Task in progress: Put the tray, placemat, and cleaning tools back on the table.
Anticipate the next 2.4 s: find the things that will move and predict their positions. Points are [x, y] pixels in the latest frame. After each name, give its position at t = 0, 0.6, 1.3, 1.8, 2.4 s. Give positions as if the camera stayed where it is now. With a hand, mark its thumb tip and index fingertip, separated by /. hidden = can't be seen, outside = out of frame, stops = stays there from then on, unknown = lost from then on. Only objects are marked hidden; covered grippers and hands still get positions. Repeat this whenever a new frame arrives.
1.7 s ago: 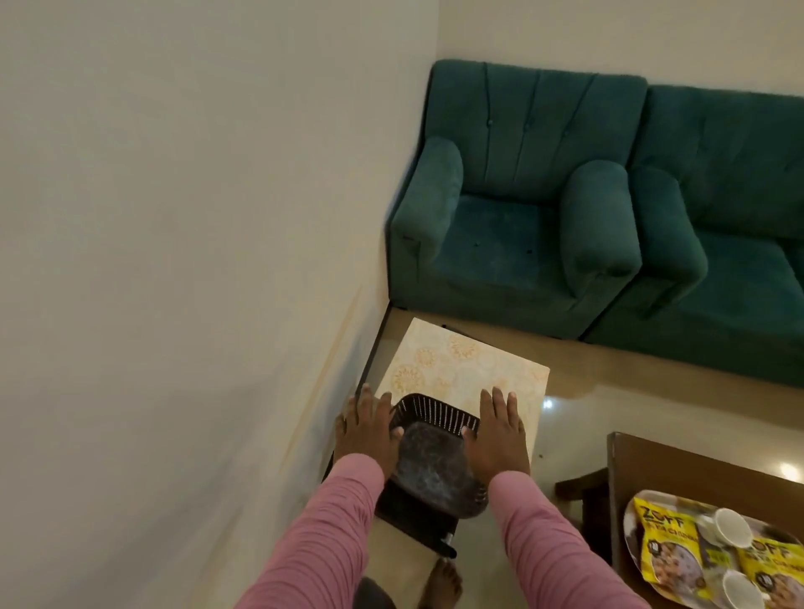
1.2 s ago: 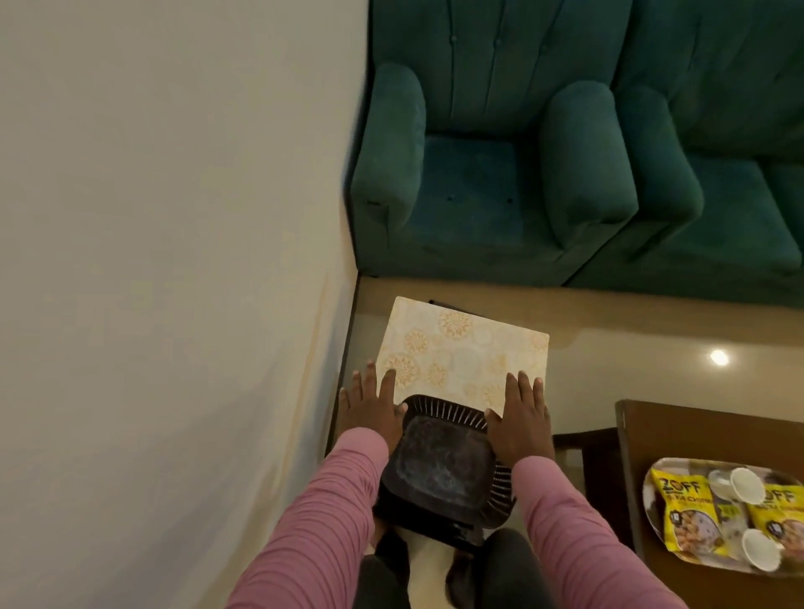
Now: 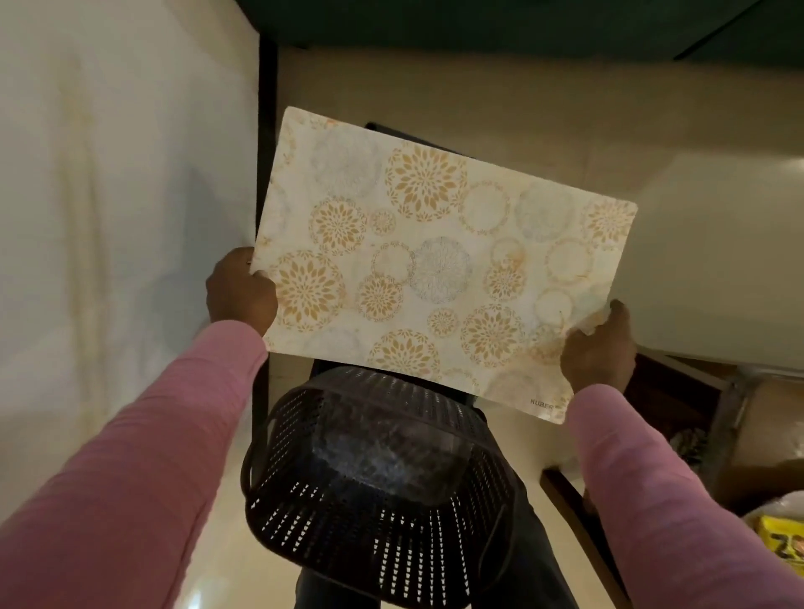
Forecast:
cream floral placemat: [440, 264] [506, 297] outside outside outside
left hand: [252, 274]/[257, 255] [154, 319]/[167, 283] outside outside outside
right hand: [580, 332]/[620, 302] outside outside outside outside

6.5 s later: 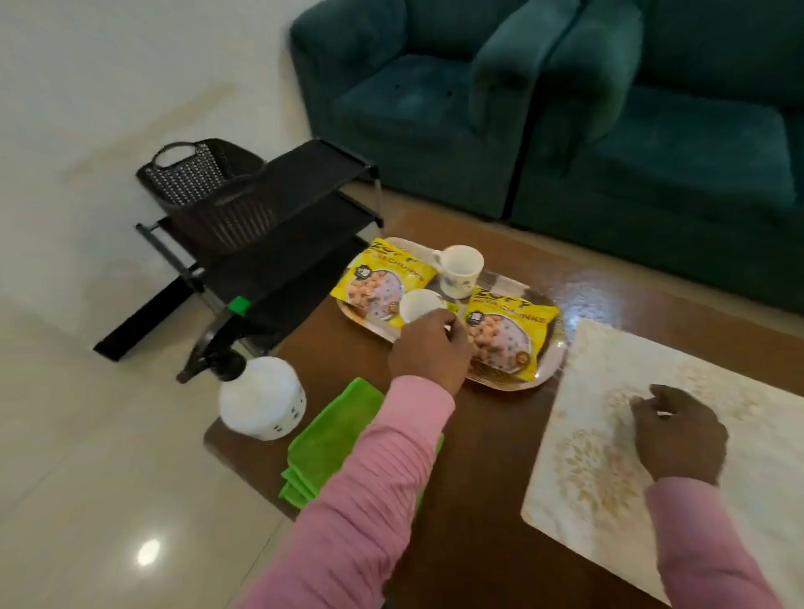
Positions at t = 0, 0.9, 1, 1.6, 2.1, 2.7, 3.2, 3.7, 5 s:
serving tray with cups and snack packets: [448, 314] [465, 324] [486, 332] [747, 454] [767, 487] [771, 490] [778, 496] [769, 483] [769, 483]
white spray bottle with black and green nozzle: [255, 387] [255, 387] [255, 387] [255, 387] [255, 387] [255, 387] [255, 387] [255, 387] [298, 422]
left hand: [455, 319]/[456, 319] [354, 296]/[350, 294] [371, 310]/[371, 303] [563, 396]/[572, 398] [583, 424]/[592, 427] [587, 427]/[603, 436] [588, 437]/[593, 426] [642, 577]/[581, 442] [210, 420]/[270, 324]
right hand: [642, 398]/[652, 388] [581, 357]/[580, 354] [611, 367]/[609, 363] outside outside outside outside outside [385, 496]/[417, 507]

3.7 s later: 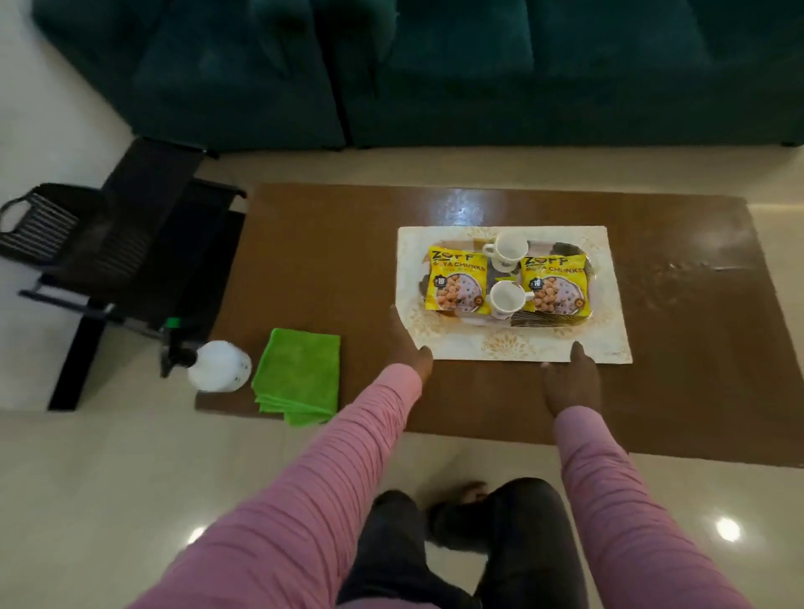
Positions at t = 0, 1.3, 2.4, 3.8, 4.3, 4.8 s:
white spray bottle with black and green nozzle: [211, 364] [254, 372] [195, 350] [66, 242] [109, 263] [113, 260]
folded green cloth: [300, 373] [300, 373] [220, 317] [21, 199] [64, 228] [93, 238]
left hand: [426, 352]/[391, 308] [196, 389]/[199, 323] [105, 328]/[90, 283] outside [42, 225]/[50, 197] [37, 228]/[37, 189]
right hand: [547, 364]/[575, 345] [317, 380]/[339, 378] [214, 316]/[236, 300] [24, 192]/[39, 183] [63, 223]/[79, 218] [96, 238]/[125, 233]

